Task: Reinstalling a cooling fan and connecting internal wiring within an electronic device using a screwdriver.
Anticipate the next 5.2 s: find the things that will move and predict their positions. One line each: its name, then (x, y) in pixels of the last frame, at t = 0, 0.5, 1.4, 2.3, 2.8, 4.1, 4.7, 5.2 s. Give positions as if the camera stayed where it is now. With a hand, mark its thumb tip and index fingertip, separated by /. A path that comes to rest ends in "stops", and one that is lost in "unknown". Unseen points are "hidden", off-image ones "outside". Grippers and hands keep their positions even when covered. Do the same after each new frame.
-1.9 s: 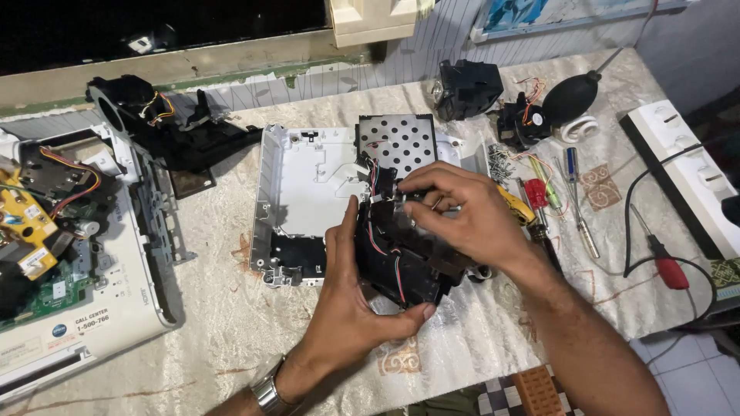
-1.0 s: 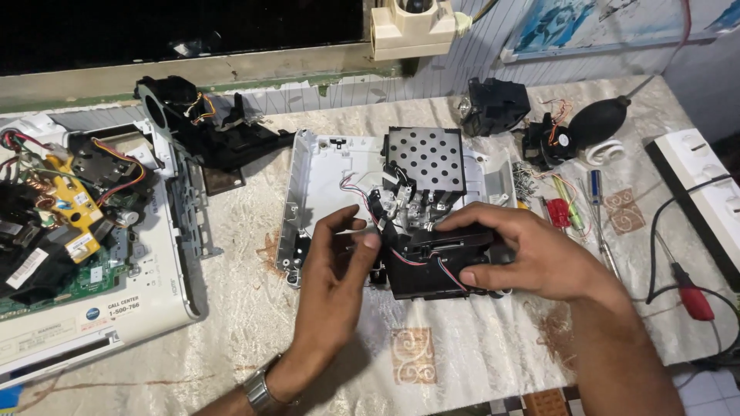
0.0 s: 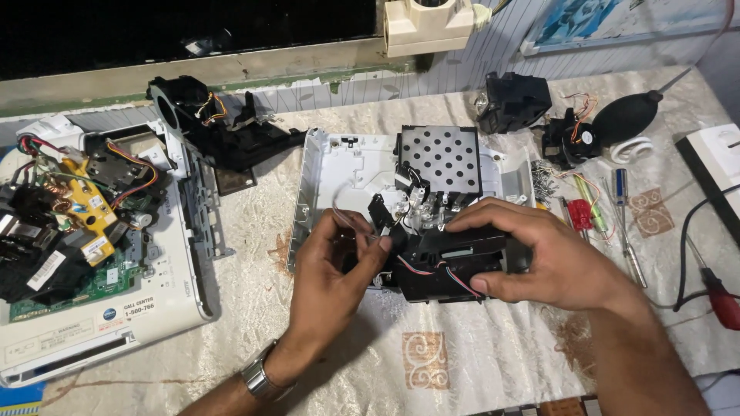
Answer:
black cooling fan assembly with wires: (445, 263) (444, 261) (439, 267) (440, 260) (461, 244) (469, 251) (467, 252) (455, 250)
left hand: (383, 241)/(372, 233) (381, 242)/(380, 230) (337, 254)/(365, 229) (375, 228)/(363, 197) (377, 244)/(382, 236) (406, 269)/(396, 246) (396, 269)/(394, 245) (387, 262)/(384, 248)
right hand: (474, 284)/(451, 233) (466, 289)/(448, 233) (454, 293)/(443, 236) (466, 285)/(455, 216) (497, 237)/(470, 186) (486, 237)/(461, 180) (484, 239)/(463, 182) (558, 176)/(558, 170)

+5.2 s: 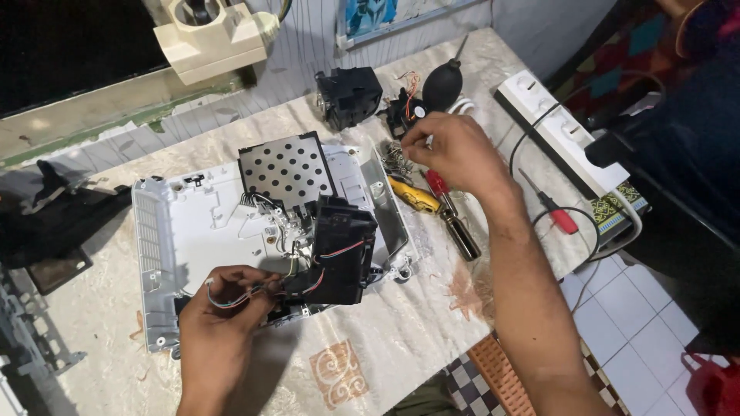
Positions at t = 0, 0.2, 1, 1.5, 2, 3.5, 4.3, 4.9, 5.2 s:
black cooling fan assembly with wires: (336, 254) (335, 254) (329, 256) (331, 254) (333, 255) (326, 252) (311, 280) (298, 299) (285, 279)
white projector base with perforated metal plate: (272, 238) (272, 238) (253, 246) stops
small metal screw: hidden hidden hidden hidden hidden (386, 138) (273, 291) (262, 296) hidden
left hand: (272, 292)/(262, 280) (272, 291)/(261, 280) (263, 290)/(252, 285) (263, 290)/(254, 285) (267, 292)/(258, 285) (256, 296)/(269, 297) (265, 320)/(271, 305) (244, 321)/(261, 314) (245, 323)/(260, 313)
right hand: (403, 155)/(402, 149) (405, 160)/(404, 157) (382, 139)/(364, 144) (414, 155)/(410, 151) (412, 152)/(402, 144) (391, 136)/(387, 131) (286, 283)/(277, 283) (269, 287)/(279, 293) (267, 291)/(274, 283)

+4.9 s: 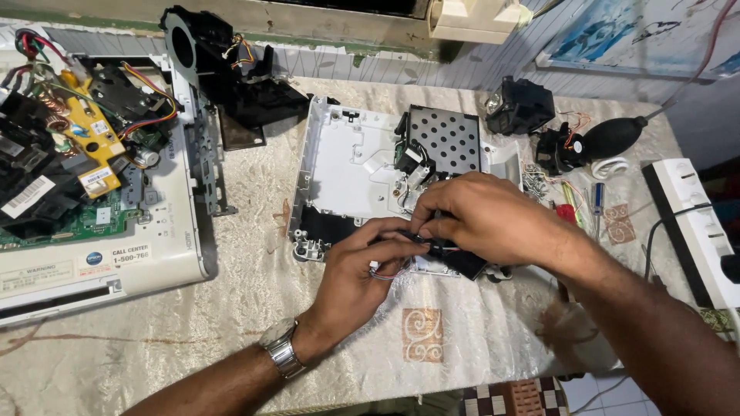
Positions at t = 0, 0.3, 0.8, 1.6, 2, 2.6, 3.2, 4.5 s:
black cooling fan assembly with wires: (459, 252) (455, 230) (468, 225) (485, 234) (482, 232) (484, 232) (483, 216) (484, 208)
screwdriver with translucent red handle: (565, 214) (565, 214) (565, 214) (565, 214) (565, 214) (608, 200) (462, 237) (435, 253)
left hand: (396, 249)/(424, 249) (397, 251)/(423, 248) (406, 242)/(412, 235) (414, 247)/(422, 229) (414, 244)/(421, 226) (411, 241)/(421, 227) (409, 237)/(418, 228) (408, 236)/(417, 231)
right hand: (428, 231)/(429, 241) (424, 234)/(427, 231) (429, 233)/(425, 234) (565, 235)/(565, 223) (599, 224)/(590, 217) (603, 215)/(619, 193) (452, 247)/(467, 218) (441, 269)/(416, 246)

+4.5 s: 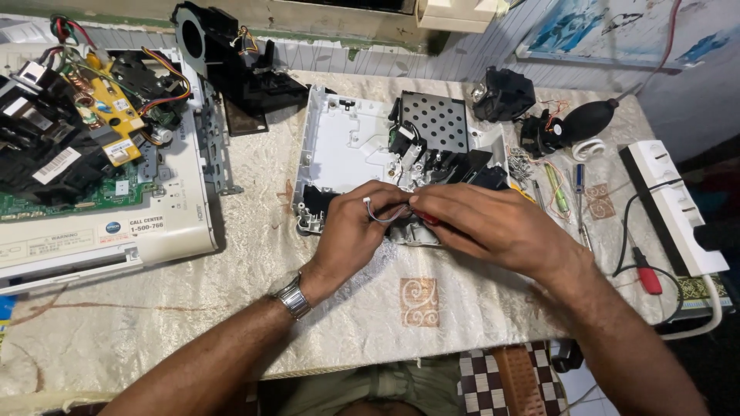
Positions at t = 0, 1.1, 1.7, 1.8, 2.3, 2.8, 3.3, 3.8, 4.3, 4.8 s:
screwdriver with translucent red handle: (429, 216) (425, 204) (422, 207) (423, 205) (446, 204) (443, 206) (443, 208) (437, 207) (416, 204) (418, 200)
right hand: (434, 226)/(411, 203) (408, 216)/(444, 199) (406, 213)/(442, 207) (414, 216)/(441, 206) (439, 216)/(442, 195) (438, 214)/(437, 197) (439, 214)/(434, 197) (459, 219)/(438, 217) (409, 214)/(442, 209) (420, 218)/(445, 213)

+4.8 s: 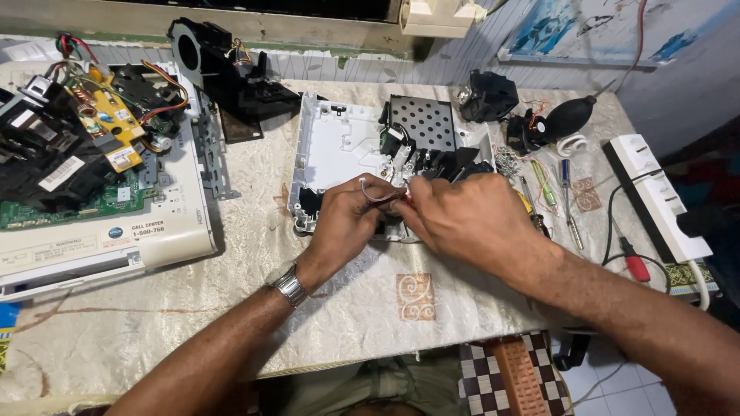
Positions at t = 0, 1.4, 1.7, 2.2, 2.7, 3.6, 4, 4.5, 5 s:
black cooling fan assembly with wires: (468, 166) (472, 174) (470, 176) (473, 174) (474, 167) (468, 183) stops
screwdriver with translucent red handle: (409, 194) (412, 205) (411, 204) (411, 203) (436, 197) (554, 180) (550, 175) (543, 166) (543, 166)
left hand: (395, 207)/(406, 208) (390, 205)/(404, 206) (388, 203)/(401, 202) (387, 203)/(401, 205) (395, 207)/(405, 199) (407, 196)/(416, 185) (405, 202)/(413, 178) (402, 204)/(401, 177) (397, 202)/(403, 188)
right hand: (412, 211)/(436, 205) (406, 219)/(423, 192) (426, 208)/(432, 208) (405, 215)/(423, 206) (412, 198)/(431, 193) (545, 176)/(543, 173) (528, 168)/(535, 158) (480, 206)/(490, 166) (488, 186)/(483, 168)

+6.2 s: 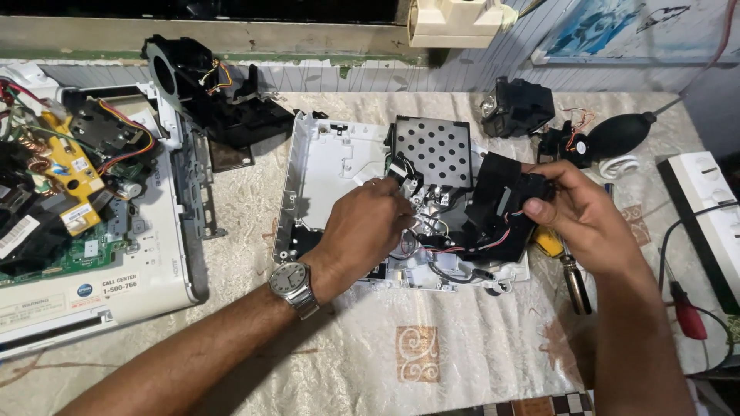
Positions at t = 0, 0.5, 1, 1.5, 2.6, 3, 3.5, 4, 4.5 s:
black cooling fan assembly with wires: (495, 213) (498, 212) (501, 211) (504, 206) (501, 210) (501, 205) (501, 204) (500, 200) (500, 192)
left hand: (407, 225)/(411, 221) (398, 219)/(406, 229) (401, 210)/(406, 221) (398, 220)/(403, 224) (385, 235)/(398, 227) (390, 235)/(404, 226) (392, 236)/(403, 230) (392, 244)/(409, 228) (393, 232)/(410, 225)
right hand: (531, 209)/(528, 182) (527, 207)/(525, 184) (522, 210)/(524, 185) (522, 201)/(526, 181) (512, 194)/(519, 176) (520, 192)/(524, 180) (516, 194)/(523, 182) (518, 186)/(527, 172) (518, 180)/(525, 162)

